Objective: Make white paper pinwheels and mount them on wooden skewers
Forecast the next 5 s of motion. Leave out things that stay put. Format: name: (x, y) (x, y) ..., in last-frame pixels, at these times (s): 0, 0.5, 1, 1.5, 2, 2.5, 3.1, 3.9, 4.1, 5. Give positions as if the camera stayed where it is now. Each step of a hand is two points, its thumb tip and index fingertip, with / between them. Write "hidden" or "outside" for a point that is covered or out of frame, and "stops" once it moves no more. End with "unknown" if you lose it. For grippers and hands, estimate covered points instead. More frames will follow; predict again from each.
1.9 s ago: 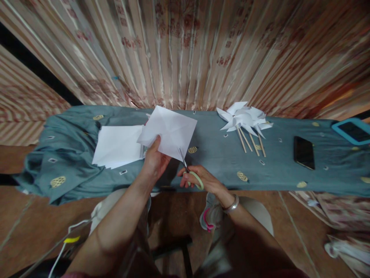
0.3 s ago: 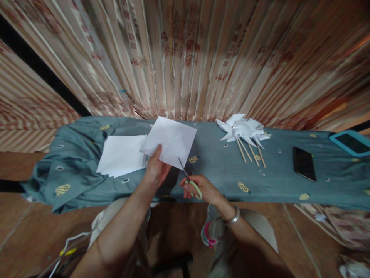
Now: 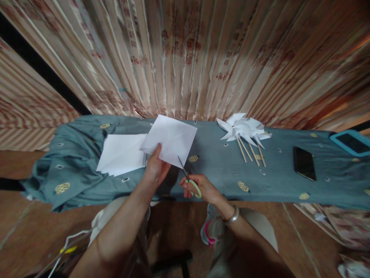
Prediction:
creased white paper square: (170, 140) (170, 139) (174, 142) (175, 142) (176, 143) (179, 145) (180, 146) (181, 147) (181, 146) (174, 143)
left hand: (161, 144)/(166, 141) (161, 144)/(166, 140) (165, 145)/(170, 142) (165, 146)/(170, 142) (167, 147)/(171, 143) (170, 149)/(174, 145) (172, 150)/(176, 148) (174, 151)/(177, 149) (173, 151)/(177, 149) (166, 146)/(170, 142)
right hand: (179, 186)/(181, 190) (179, 186)/(181, 188) (181, 184)/(182, 187) (180, 184)/(182, 187) (180, 184)/(182, 186) (181, 182)/(183, 184) (181, 180)/(183, 185) (182, 179)/(185, 186) (181, 178)/(185, 187) (181, 183)/(181, 187)

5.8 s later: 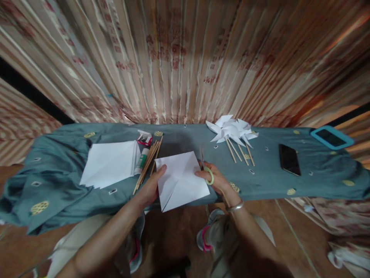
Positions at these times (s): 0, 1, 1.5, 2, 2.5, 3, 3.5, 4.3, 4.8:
creased white paper square: (180, 179) (154, 141) (152, 137) (164, 139) (165, 139) (165, 136) (162, 136) stops
scissors with pale green handles: (203, 166) (180, 173) (178, 179) (181, 176) (179, 175) (177, 174) stops
left hand: (169, 167)/(172, 165) (140, 145)/(147, 139) (139, 141)/(145, 133) (151, 142)/(157, 135) (158, 144)/(158, 135) (157, 144)/(157, 134) (152, 143)/(156, 135) stops
right hand: (195, 173)/(193, 168) (174, 175)/(171, 178) (172, 184)/(171, 191) (175, 180)/(172, 183) (173, 179)/(172, 184) (170, 177)/(174, 191) (169, 177)/(168, 184) (168, 179)/(167, 183) (168, 181)/(168, 184)

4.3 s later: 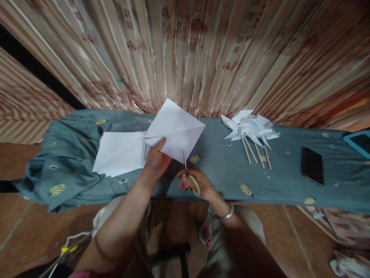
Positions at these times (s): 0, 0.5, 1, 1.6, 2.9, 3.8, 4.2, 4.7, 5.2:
creased white paper square: (174, 132) (173, 132) (173, 132) (178, 136) (180, 139) (182, 141) (181, 141) (181, 141) (175, 139)
left hand: (166, 138)/(168, 129) (164, 138)/(167, 129) (164, 138)/(167, 129) (168, 140)/(172, 133) (173, 144)/(177, 142) (175, 146)/(177, 141) (173, 146)/(176, 141) (174, 146)/(175, 140) (168, 144)/(172, 139)
right hand: (179, 178)/(177, 180) (178, 179)/(178, 181) (177, 179)/(178, 181) (178, 176)/(179, 180) (178, 174)/(180, 178) (177, 174)/(182, 179) (177, 174)/(181, 179) (177, 173)/(182, 181) (188, 185)/(187, 189)

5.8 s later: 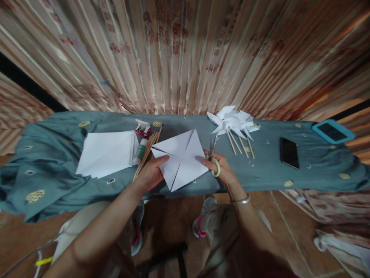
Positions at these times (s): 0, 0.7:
creased white paper square: (181, 159) (180, 142)
scissors with pale green handles: (212, 154) (200, 150)
left hand: (170, 157)/(175, 150) (170, 141)/(175, 137)
right hand: (201, 161)/(200, 157) (188, 151)/(189, 149)

